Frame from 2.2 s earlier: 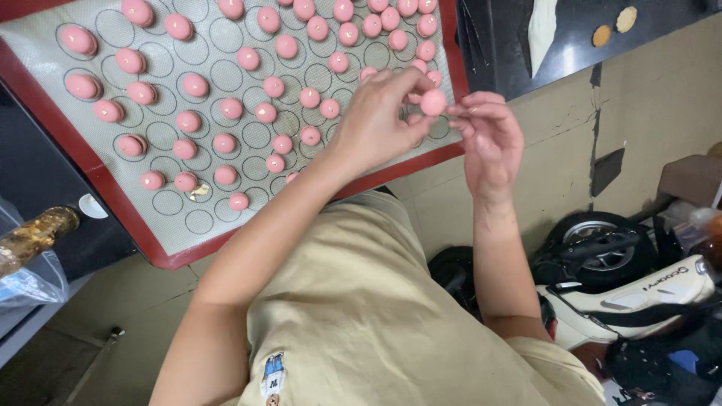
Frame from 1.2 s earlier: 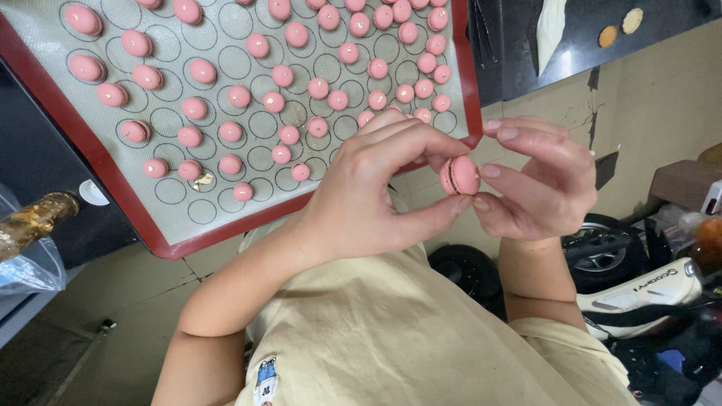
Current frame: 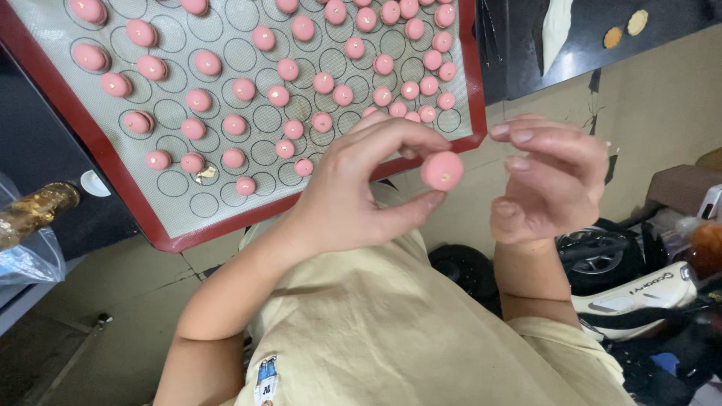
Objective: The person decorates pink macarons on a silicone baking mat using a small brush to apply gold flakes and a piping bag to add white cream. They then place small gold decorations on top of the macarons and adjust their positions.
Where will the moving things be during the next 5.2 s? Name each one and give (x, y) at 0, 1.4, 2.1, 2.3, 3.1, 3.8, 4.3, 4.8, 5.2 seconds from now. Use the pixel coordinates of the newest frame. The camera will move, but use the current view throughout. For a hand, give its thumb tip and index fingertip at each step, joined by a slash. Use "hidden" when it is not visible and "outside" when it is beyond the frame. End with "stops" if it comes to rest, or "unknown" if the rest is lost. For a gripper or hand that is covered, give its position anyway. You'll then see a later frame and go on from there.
pink macaron: (442, 170) (300, 104) stops
piece of gold leaf: (208, 173) (208, 173) (208, 173) (208, 173) (206, 180) (200, 190) (208, 185) stops
left hand: (425, 192)/(427, 150) (119, 237)/(115, 232) (164, 209)/(158, 209) (161, 215)/(154, 213) (164, 211)/(158, 209) (130, 214)/(143, 207) (159, 217)/(156, 208) (172, 203)/(168, 200) (152, 213)/(149, 209)
right hand: (496, 207)/(513, 158) (228, 180)/(218, 176) (179, 206)/(169, 200) (177, 205)/(168, 200) (174, 209)/(162, 200) (161, 214)/(151, 208) (181, 211)/(169, 205) (186, 212)/(175, 203) (181, 214)/(167, 207)

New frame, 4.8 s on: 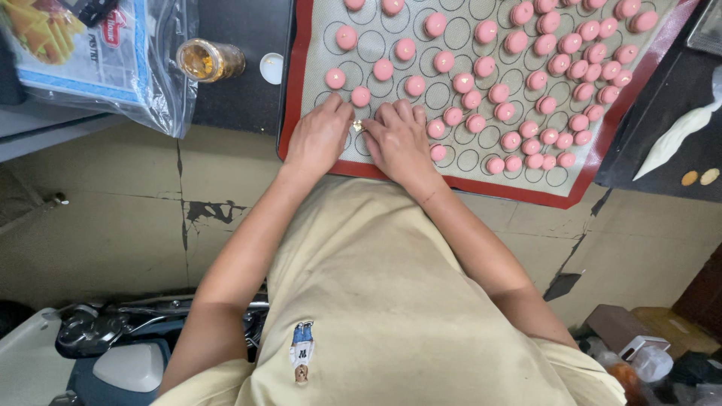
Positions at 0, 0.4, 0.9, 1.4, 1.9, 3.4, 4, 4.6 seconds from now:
small gold flake: hidden (345, 116) (444, 162) (512, 172) (559, 174) hidden hidden hidden
left hand: (349, 122)/(347, 118) (339, 121)/(337, 116) (432, 160)/(436, 154) (499, 171)/(502, 168) (546, 180)/(556, 159) (538, 157)/(532, 156) (532, 151)/(528, 149) (529, 147)/(526, 146)
right hand: (366, 137)/(363, 124) (368, 136)/(364, 124) (466, 167)/(463, 151) (519, 176)/(524, 169) (560, 179)/(564, 175) (614, 127)/(623, 125) (613, 125)/(622, 124) (631, 129)/(637, 120)

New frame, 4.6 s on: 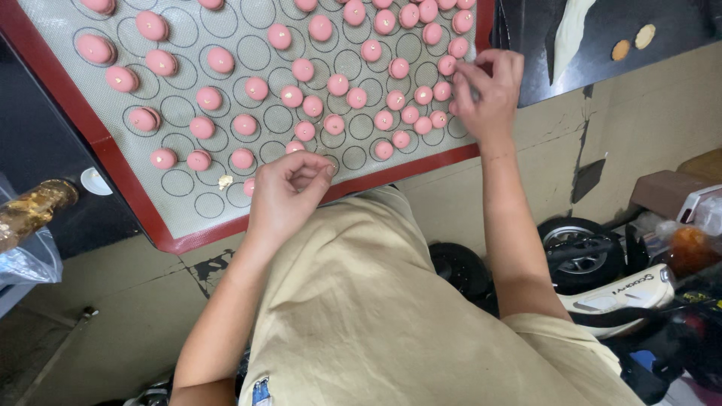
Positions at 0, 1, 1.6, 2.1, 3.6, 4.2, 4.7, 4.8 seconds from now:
small gold flake: hidden (364, 164) (370, 179) (371, 181) (374, 178) (364, 168) (370, 171) (371, 174)
left hand: (329, 170)/(330, 167) (355, 173)/(362, 164) (364, 185)/(371, 173) (366, 186)/(370, 176) (367, 182)/(370, 178) (358, 175)/(360, 173) (362, 179)/(365, 174) (364, 182)/(367, 175)
right hand: (461, 75)/(459, 65) (397, 164)/(395, 151) (378, 179)/(379, 173) (382, 179)/(381, 174) (380, 179)/(378, 171) (404, 155)/(390, 153) (387, 176)/(381, 166) (380, 182)/(373, 171)

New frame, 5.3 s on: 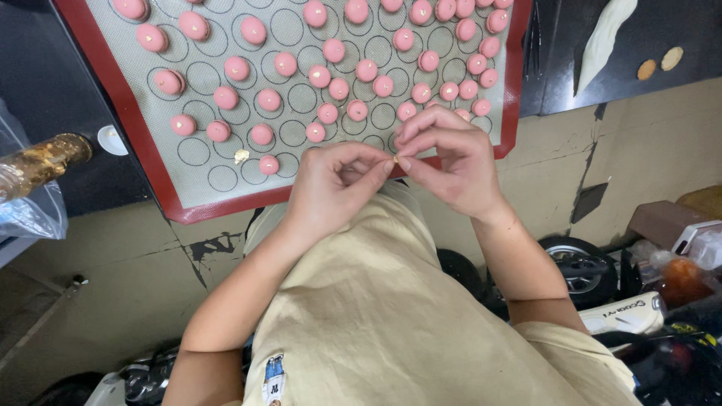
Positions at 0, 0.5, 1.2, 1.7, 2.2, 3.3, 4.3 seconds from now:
small gold flake: (395, 159) (405, 141) hidden hidden hidden hidden hidden
left hand: (386, 167)/(388, 162) (383, 163)/(385, 159) (372, 157)/(375, 152) (371, 152)/(374, 149) (381, 147)/(383, 142) (404, 154)/(414, 141) (398, 164)/(418, 123)
right hand: (402, 163)/(401, 157) (423, 146)/(413, 140) (469, 63)/(484, 30) (484, 56)/(489, 47) (474, 59)/(475, 45) (427, 143)/(423, 129) (433, 136)/(435, 126)

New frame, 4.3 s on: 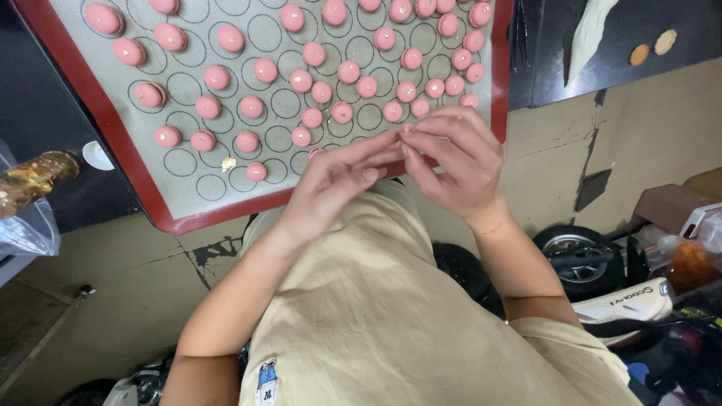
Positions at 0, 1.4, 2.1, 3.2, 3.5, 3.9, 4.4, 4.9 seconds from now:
pink macaron: (448, 25) (448, 25) (448, 25) (448, 25) (449, 22) (412, 151) (403, 173) (402, 182)
left hand: (375, 172)/(395, 130) (365, 175)/(374, 120) (361, 174)/(370, 122) (354, 168)/(363, 119) (357, 161)/(362, 116) (391, 158)/(405, 120) (380, 172)/(402, 144) (379, 181)/(401, 155)
right hand: (409, 142)/(409, 133) (475, 56)/(463, 47) (458, 40)/(456, 26) (453, 34)/(466, 17) (443, 31)/(456, 13) (403, 163)/(423, 130) (404, 191)/(415, 156) (401, 200)/(410, 164)

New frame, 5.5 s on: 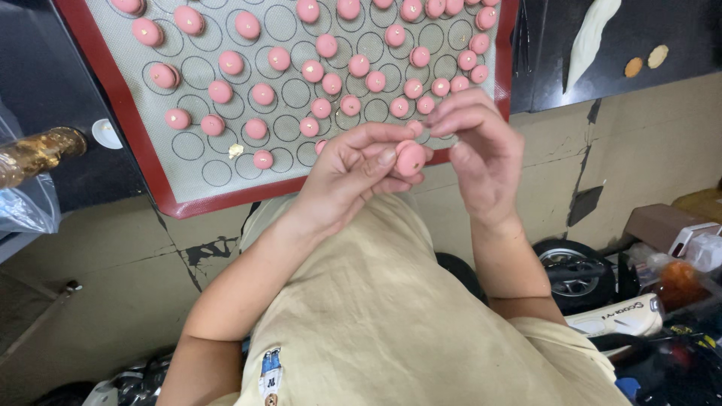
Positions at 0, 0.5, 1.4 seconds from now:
pink macaron: (408, 158) (407, 157) (418, 51)
left hand: (388, 150)/(410, 131) (396, 145)/(406, 132) (256, 165)/(265, 150)
right hand: (457, 144)/(443, 129) (403, 173)/(415, 131) (441, 42)/(438, 36)

